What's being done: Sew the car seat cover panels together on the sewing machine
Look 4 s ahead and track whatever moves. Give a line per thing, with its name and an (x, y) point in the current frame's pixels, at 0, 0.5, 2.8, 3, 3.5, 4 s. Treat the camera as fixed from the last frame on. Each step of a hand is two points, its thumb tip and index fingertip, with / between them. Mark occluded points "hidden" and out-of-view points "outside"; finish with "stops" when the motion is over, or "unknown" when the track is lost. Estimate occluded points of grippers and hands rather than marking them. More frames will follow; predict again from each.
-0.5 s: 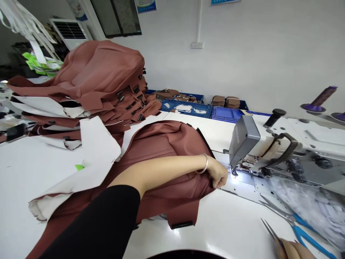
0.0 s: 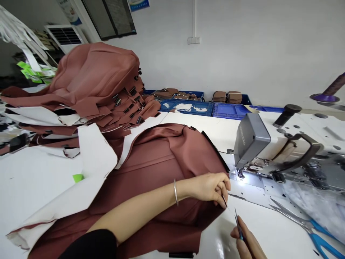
reddish-brown car seat cover: (154, 176) (151, 175) (132, 195) (143, 184) (142, 174) (139, 177)
small blue thread snips: hidden (226, 214) hidden (206, 156) (197, 148) (196, 150)
left hand: (228, 208)/(227, 192) (223, 206)/(225, 188) (175, 163)/(180, 164) (180, 142)/(182, 141) stops

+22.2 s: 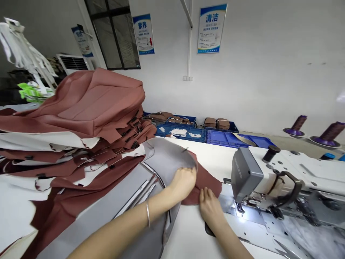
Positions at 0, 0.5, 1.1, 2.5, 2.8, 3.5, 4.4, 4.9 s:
grey-backed seat cover panel: (143, 198) (158, 198) (160, 196) (161, 196) (158, 199) (156, 194) (161, 204) (157, 206)
long reddish-brown leather panel: (202, 183) (206, 213) (206, 213) (206, 213) (206, 213) (207, 216) (217, 244) (215, 246)
left hand: (191, 178)/(195, 172) (209, 204)/(211, 200) (202, 202)/(208, 191) (203, 203)/(212, 191) (202, 205)/(211, 191) (204, 219)/(205, 218) (211, 238)/(215, 229) (208, 239)/(214, 231)
right hand: (206, 200)/(201, 191) (273, 225)/(265, 217) (270, 220)/(269, 225) unknown

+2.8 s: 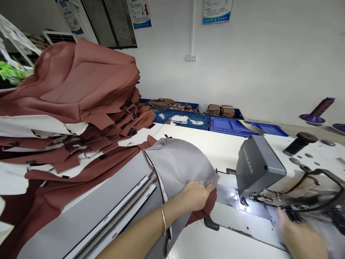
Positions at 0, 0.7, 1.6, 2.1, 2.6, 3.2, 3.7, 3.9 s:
grey-backed seat cover panel: (154, 191) (151, 186) (156, 197) (152, 199) (154, 200) (156, 199) (166, 199) (175, 196)
long reddish-brown leather panel: (206, 205) (206, 209) (216, 237) (214, 241) (215, 243) (213, 244) (224, 246) (230, 244)
small black tab: hidden hidden hidden (226, 210) (222, 210) (222, 207) (233, 213) (241, 209)
left hand: (202, 198)/(212, 183) (203, 212)/(204, 211) (210, 234)/(215, 223) (207, 236)/(214, 226) (211, 239)/(216, 222) (215, 236)/(222, 210) (228, 245)/(230, 231) (240, 239)/(239, 229)
right hand: (290, 225)/(283, 226) (208, 222)/(202, 208) (235, 205)/(222, 196) (231, 210)/(228, 213) (229, 211)/(224, 210) outside/(222, 238) (231, 245)/(225, 227) (237, 246)/(230, 228)

